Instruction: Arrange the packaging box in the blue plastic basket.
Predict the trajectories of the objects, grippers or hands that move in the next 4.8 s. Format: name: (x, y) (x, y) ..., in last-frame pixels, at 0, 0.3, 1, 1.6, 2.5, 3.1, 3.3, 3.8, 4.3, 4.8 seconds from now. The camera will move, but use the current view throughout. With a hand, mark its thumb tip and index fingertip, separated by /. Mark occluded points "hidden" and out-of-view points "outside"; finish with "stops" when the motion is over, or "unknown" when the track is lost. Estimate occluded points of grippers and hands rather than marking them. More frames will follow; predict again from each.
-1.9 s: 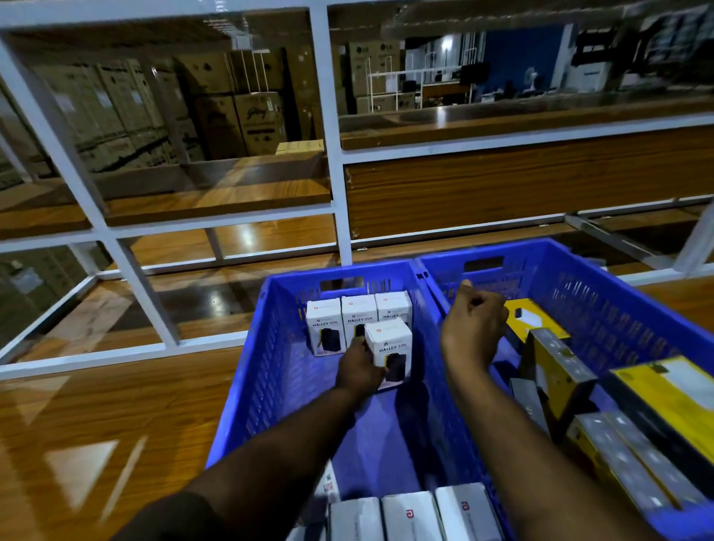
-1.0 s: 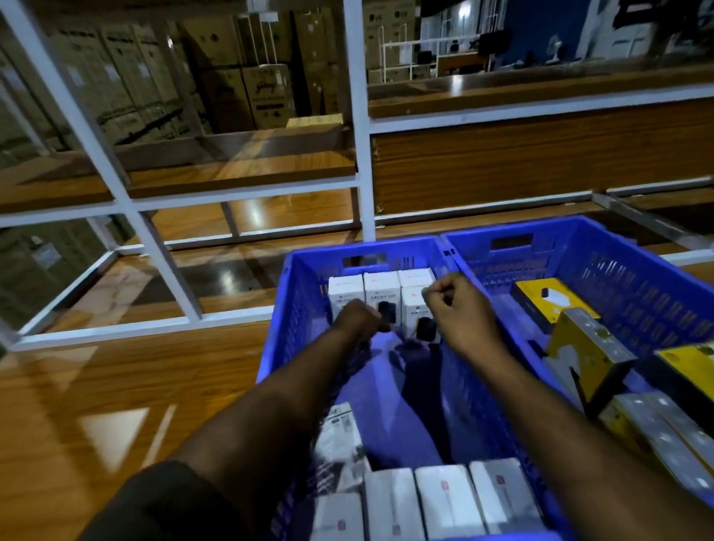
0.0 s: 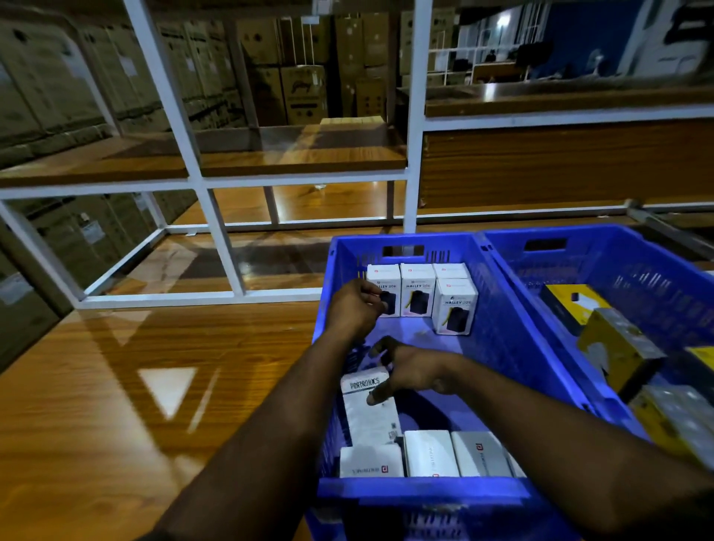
white Halley charger box: (370, 408) (403, 329) (417, 272) (424, 285) (414, 304) (422, 299) (422, 300) (421, 306) stops
left hand: (371, 303)/(377, 298) (382, 286)/(378, 290) (394, 266)/(424, 275) (427, 297)/(408, 276) (441, 318)/(397, 307) (432, 313)/(399, 302) (420, 313)/(400, 302) (366, 282)/(366, 273) (370, 284)/(375, 277) (371, 284)/(374, 277)
right hand: (369, 403)/(371, 363) (413, 308)/(417, 307) (440, 250)/(426, 254) (425, 270)/(441, 256) (500, 253)/(491, 267) (483, 257)/(474, 269) (452, 271)/(454, 279) (364, 429)/(378, 432) (338, 469)/(335, 454) (342, 408)/(349, 408)

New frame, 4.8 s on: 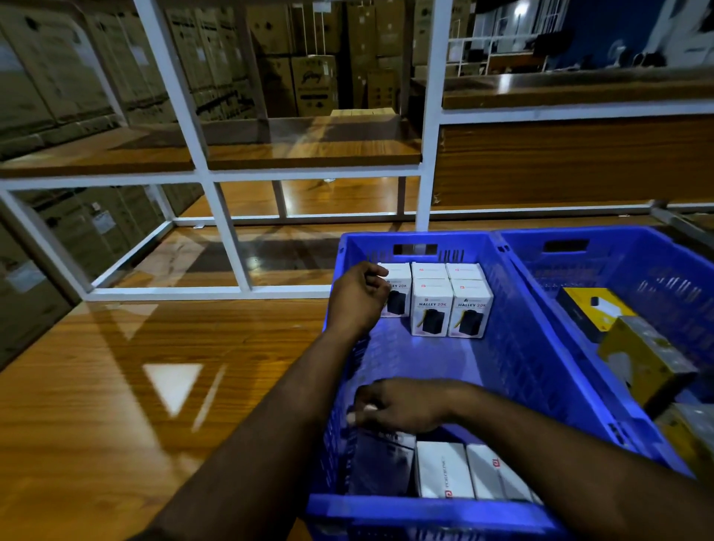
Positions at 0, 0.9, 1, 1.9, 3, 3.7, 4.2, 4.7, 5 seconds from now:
white Halley charger box: (379, 460) (427, 300) (422, 280) (428, 288) (391, 301) stops
white Halley charger box: (443, 471) (443, 471) (443, 471) (443, 471) (443, 471) (443, 471) (436, 469) (401, 462) (433, 469)
left hand: (381, 285)/(384, 278) (430, 298)/(419, 280) (411, 261)/(419, 277) (441, 314)/(406, 260) (405, 319)/(379, 306) (409, 302)/(376, 286) (418, 344)/(401, 334) (425, 338)/(409, 325) (422, 338)/(406, 334)
right hand: (349, 417)/(356, 416) (458, 257)/(439, 271) (462, 249)/(445, 259) (436, 269)/(449, 250) (473, 262)/(468, 270) (421, 328)/(433, 344) (404, 471)/(458, 466) (370, 474)/(407, 450) (388, 453)/(416, 447)

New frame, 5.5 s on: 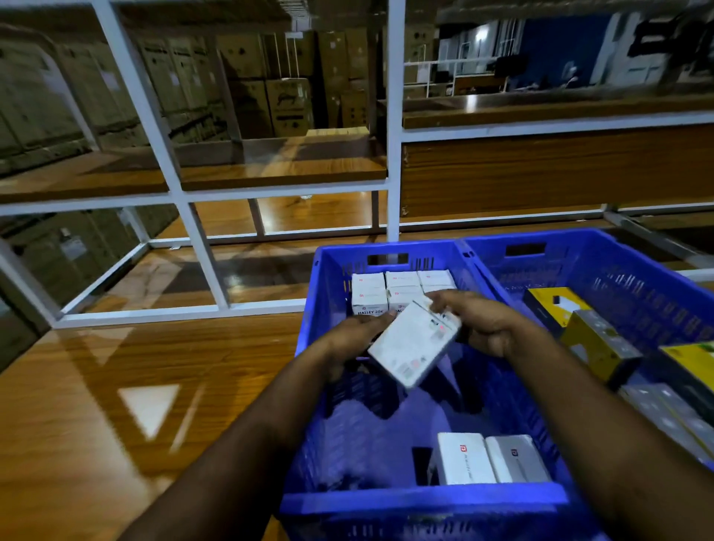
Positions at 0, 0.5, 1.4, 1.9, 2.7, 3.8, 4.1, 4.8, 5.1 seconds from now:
white Halley charger box: (414, 341) (413, 309) (429, 305) (441, 309) (452, 323) (459, 322) stops
white Halley charger box: (463, 460) (463, 460) (463, 460) (463, 460) (463, 460) (454, 464) (443, 461) (417, 328) (418, 297)
left hand: (398, 311)/(402, 328) (382, 297)/(404, 309) (419, 295)/(426, 300) (424, 322)/(427, 316) (446, 348)/(425, 331) (415, 353)/(390, 335) (409, 352)/(391, 338) (403, 313)/(380, 309) (403, 281)/(410, 312)
right hand: (428, 308)/(419, 310) (444, 276)/(425, 266) (442, 266)/(426, 283) (453, 263)/(441, 277) (537, 262)/(519, 280) (402, 459)/(441, 446) (408, 451)/(409, 431) (421, 311)/(423, 322) (399, 321)/(424, 292)

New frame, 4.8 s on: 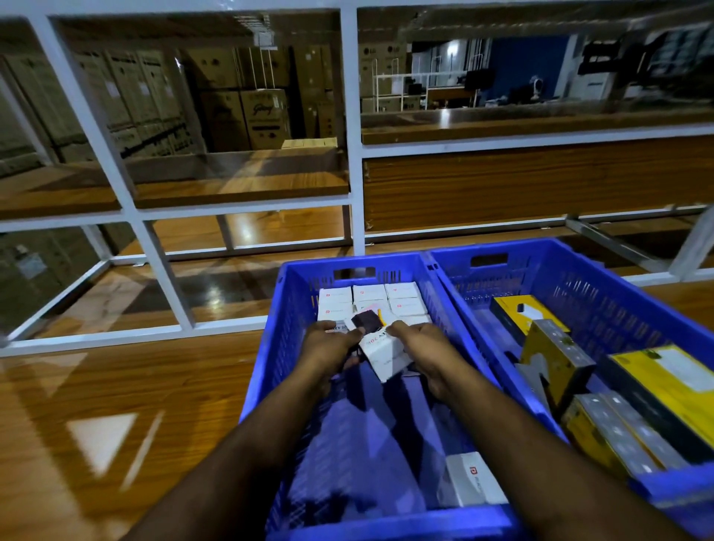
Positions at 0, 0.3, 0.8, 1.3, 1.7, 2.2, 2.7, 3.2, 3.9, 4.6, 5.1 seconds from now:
white Halley charger box: (379, 345) (377, 314) (366, 321) (381, 330) (368, 316) (353, 349) (383, 340) (382, 336) (361, 356) stops
white Halley charger box: (473, 480) (473, 480) (473, 480) (473, 480) (473, 480) (473, 480) (473, 480) (473, 480) (463, 487) (366, 331) (348, 313)
left hand: (364, 330)/(343, 327) (362, 298)/(371, 329) (358, 323)/(374, 316) (366, 347)/(371, 293) (365, 300)/(369, 313) (389, 350)/(340, 339) (392, 360)/(358, 343) (380, 365)/(353, 341) (363, 355)/(334, 337) (346, 316)/(347, 324) (338, 285)/(347, 303)
right hand: (380, 329)/(386, 338) (358, 340)/(385, 309) (393, 302)/(391, 302) (392, 314)/(381, 320) (385, 342)/(383, 309) (421, 309)/(417, 306) (426, 307)/(419, 308) (409, 319)/(410, 325) (411, 503)/(437, 478) (381, 327)/(382, 329) (348, 345)/(357, 303)

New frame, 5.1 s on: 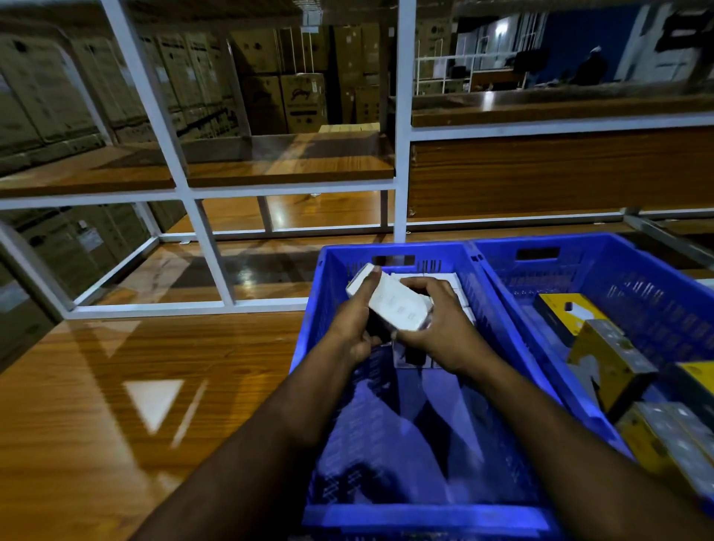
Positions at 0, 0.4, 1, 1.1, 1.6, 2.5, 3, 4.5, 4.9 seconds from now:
white Halley charger box: (392, 299) (414, 288) (417, 285) (420, 284) (353, 314) (374, 325) (375, 332) stops
small yellow and grey charger box: (610, 365) (610, 365) (610, 365) (610, 365) (610, 365) (610, 365) (610, 365) (610, 365) (624, 360)
left hand: (383, 270)/(389, 289) (427, 314)/(395, 274) (413, 307)/(397, 304) (405, 295)/(400, 301) (382, 309)/(338, 300) (393, 314)/(355, 311) (401, 313)/(386, 291) (471, 286)/(451, 275) (597, 330)/(592, 306)
right hand: (390, 330)/(401, 290) (443, 283)/(421, 301) (428, 297)/(442, 280) (422, 308)/(432, 288) (429, 315)/(441, 296) (420, 312)/(430, 301) (409, 311)/(427, 291) (484, 295)/(488, 272) (596, 316)/(609, 309)

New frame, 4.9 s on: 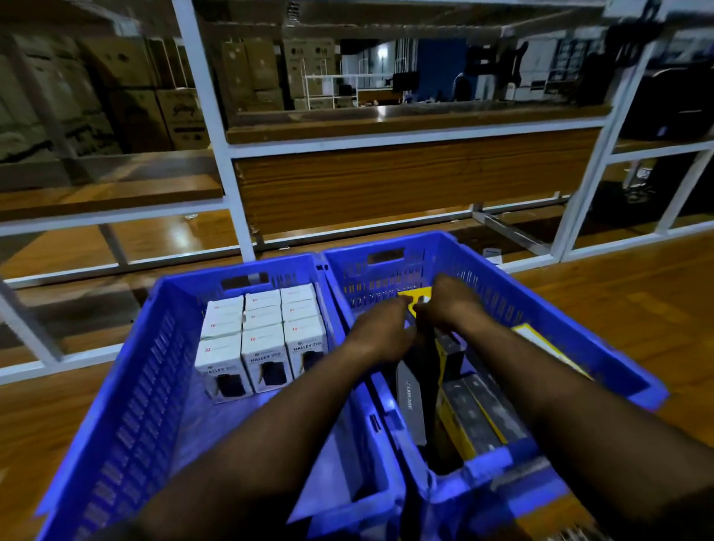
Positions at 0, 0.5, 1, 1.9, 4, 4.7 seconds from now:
small yellow and grey charger box: (446, 344) (427, 304) (422, 268) (387, 251) (395, 287) (396, 308)
left hand: (413, 322)/(411, 301) (399, 300)/(393, 284) (407, 276)/(399, 274) (362, 227)/(406, 236) (389, 294)/(381, 288) (392, 307)/(379, 303)
right hand: (415, 309)/(429, 300) (438, 289)/(452, 290) (442, 273)/(435, 270) (414, 245)/(410, 238) (460, 239)/(446, 252) (460, 238)/(447, 250)

